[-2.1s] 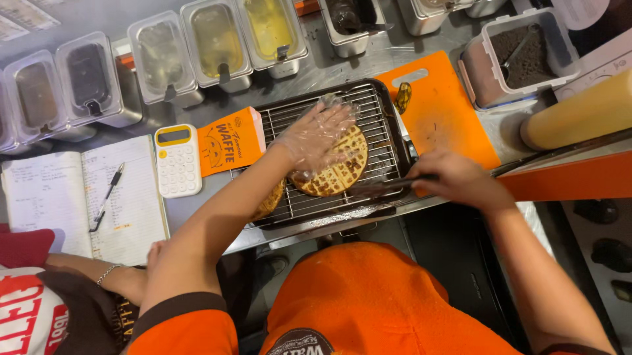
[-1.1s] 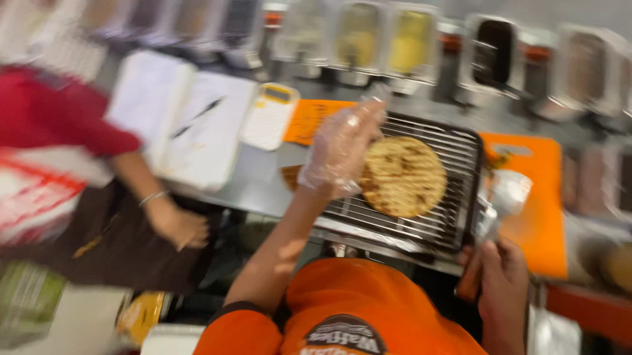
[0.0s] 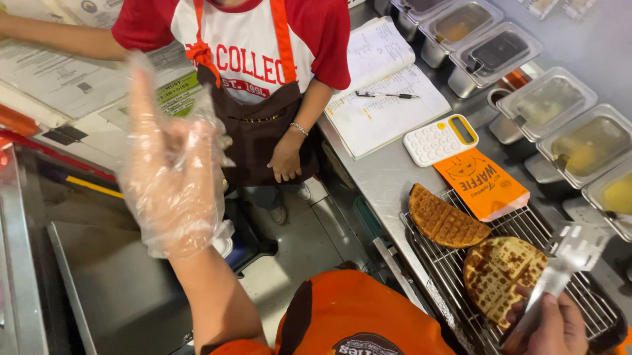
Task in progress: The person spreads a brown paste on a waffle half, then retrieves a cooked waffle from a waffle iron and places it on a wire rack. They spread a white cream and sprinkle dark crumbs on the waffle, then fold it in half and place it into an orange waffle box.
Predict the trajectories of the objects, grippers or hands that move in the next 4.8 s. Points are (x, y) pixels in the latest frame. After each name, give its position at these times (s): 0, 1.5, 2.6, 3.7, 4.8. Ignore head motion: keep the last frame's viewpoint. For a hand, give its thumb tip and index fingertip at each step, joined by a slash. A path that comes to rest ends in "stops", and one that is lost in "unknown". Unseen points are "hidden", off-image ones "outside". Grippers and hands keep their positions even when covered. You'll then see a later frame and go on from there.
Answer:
round golden waffle: (507, 281) (505, 291) (580, 334) (589, 330) (589, 330)
slotted metal tongs: (553, 278) outside outside outside outside
left hand: (206, 122)/(144, 74) (544, 314)/(575, 312) (583, 299)/(586, 274) (617, 342)/outside (567, 323)/(567, 270)
right hand: (551, 299)/(541, 288) outside outside outside outside

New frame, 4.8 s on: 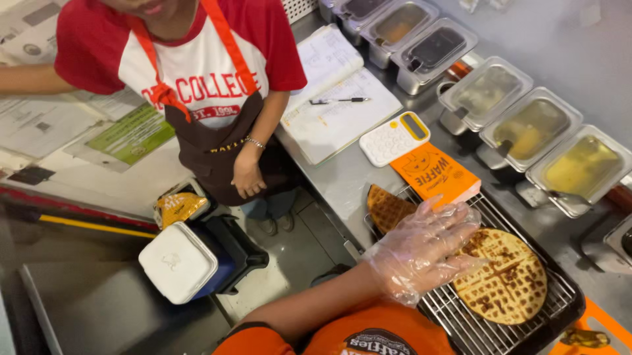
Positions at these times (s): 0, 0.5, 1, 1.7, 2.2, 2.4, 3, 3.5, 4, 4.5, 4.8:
round golden waffle: (500, 276) (500, 276) (500, 276) (500, 276) (503, 264) (493, 258) outside outside outside (487, 279) (482, 276)
cream spreading spatula: hidden hidden hidden outside outside outside outside outside outside (502, 324) (496, 334)
left hand: (471, 269)/(471, 220) (457, 275)/(471, 241) (458, 260)/(468, 233) (458, 262)/(440, 230) (492, 245)/(482, 216) (469, 221)/(477, 238) (568, 226)/(628, 242) outside outside (468, 239)/(463, 231) (472, 246)/(485, 222)
right hand: (565, 186)/(576, 170) (473, 346)/(446, 296) outside outside outside outside outside outside outside outside outside

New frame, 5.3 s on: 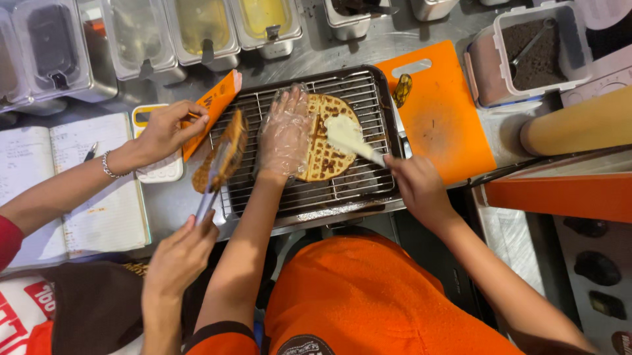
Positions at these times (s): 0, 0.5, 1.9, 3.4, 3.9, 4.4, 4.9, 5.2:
cream spreading spatula: (366, 151) (354, 149) (370, 117) (355, 128) (373, 164) (378, 169) (365, 165) (386, 165)
left hand: (308, 116)/(303, 90) (307, 117)/(303, 87) (305, 113)/(300, 89) (301, 112)/(301, 87) (303, 111)/(301, 87) (301, 111)/(299, 86) stops
right hand: (395, 172)/(387, 159) (398, 169)/(380, 152) (403, 138)/(391, 127) (386, 149)/(377, 136) (414, 181)/(394, 167) (416, 188)/(404, 175) (393, 169)/(398, 178) (418, 169)/(424, 182)

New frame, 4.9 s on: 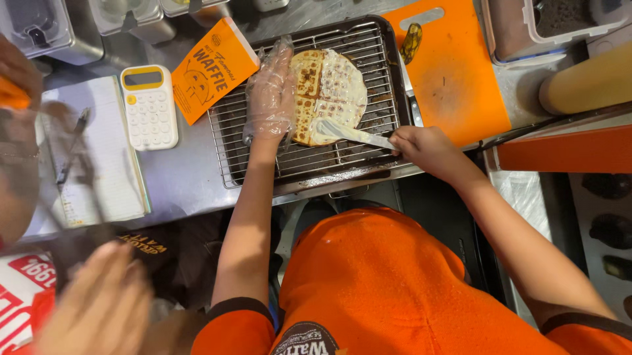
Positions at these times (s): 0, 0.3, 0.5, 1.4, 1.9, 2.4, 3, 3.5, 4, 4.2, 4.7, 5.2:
cream spreading spatula: (363, 137) (385, 137) (376, 137) (393, 119) (493, 22) outside hidden hidden hidden hidden hidden hidden
left hand: (292, 74)/(288, 47) (290, 75)/(287, 47) (291, 75)/(289, 48) (289, 85)/(298, 55) (289, 74)/(291, 45) (289, 76)/(290, 49) stops
right hand: (393, 141)/(398, 150) (419, 139)/(426, 154) (416, 140)/(420, 155) (424, 123)/(426, 141) (526, 66)/(511, 76) outside outside outside outside outside (565, 18)/outside outside

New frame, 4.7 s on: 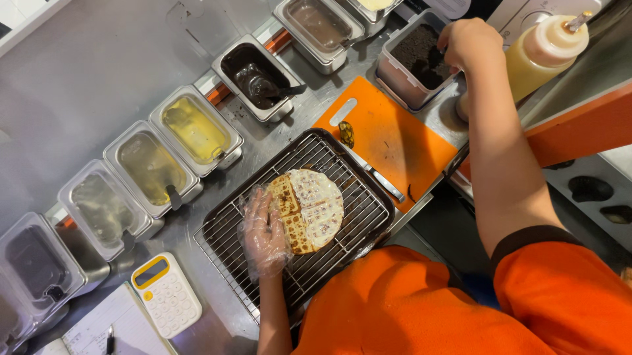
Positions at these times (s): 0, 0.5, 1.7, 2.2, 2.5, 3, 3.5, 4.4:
black measuring spoon: (436, 56) (435, 47) (433, 49) (342, 151) (323, 179) (320, 180) (322, 168) (331, 215)
right hand: (456, 68)/(443, 50) (457, 52)/(456, 43) (440, 63)/(440, 46) (362, 163)/(352, 141) (341, 187)/(331, 168) (339, 185)/(326, 169) (340, 172)/(330, 151) (355, 220)/(339, 206)

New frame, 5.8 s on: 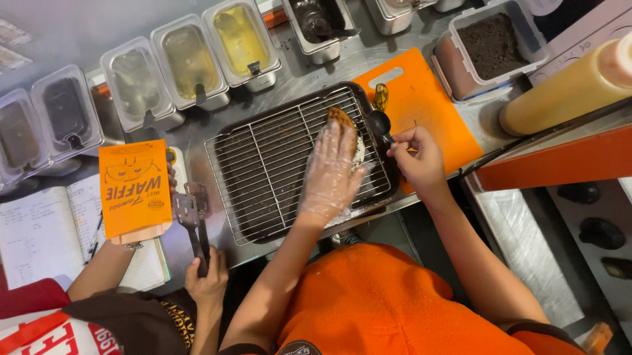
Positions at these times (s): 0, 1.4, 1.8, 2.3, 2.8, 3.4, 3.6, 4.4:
round golden waffle: (343, 148) (247, 173) (230, 174) (230, 174) (230, 174) (230, 174) (230, 174) hidden
black measuring spoon: (383, 129) (388, 117) (375, 120) (385, 119) hidden hidden hidden (462, 28)
left hand: (364, 164)/(344, 126) (255, 168)/(268, 168) (174, 175)/(190, 156) (175, 196)/(187, 181) (242, 210)/(246, 203) (281, 208)/(299, 203) (281, 208)/(301, 201) (285, 201)/(293, 190)
right hand: (397, 145)/(397, 141) (404, 134)/(406, 128) (392, 138)/(393, 132) (400, 137)/(402, 129) (490, 78)/(497, 69) (490, 91)/(497, 80) (514, 71)/(523, 57) (412, 104)/(412, 90)

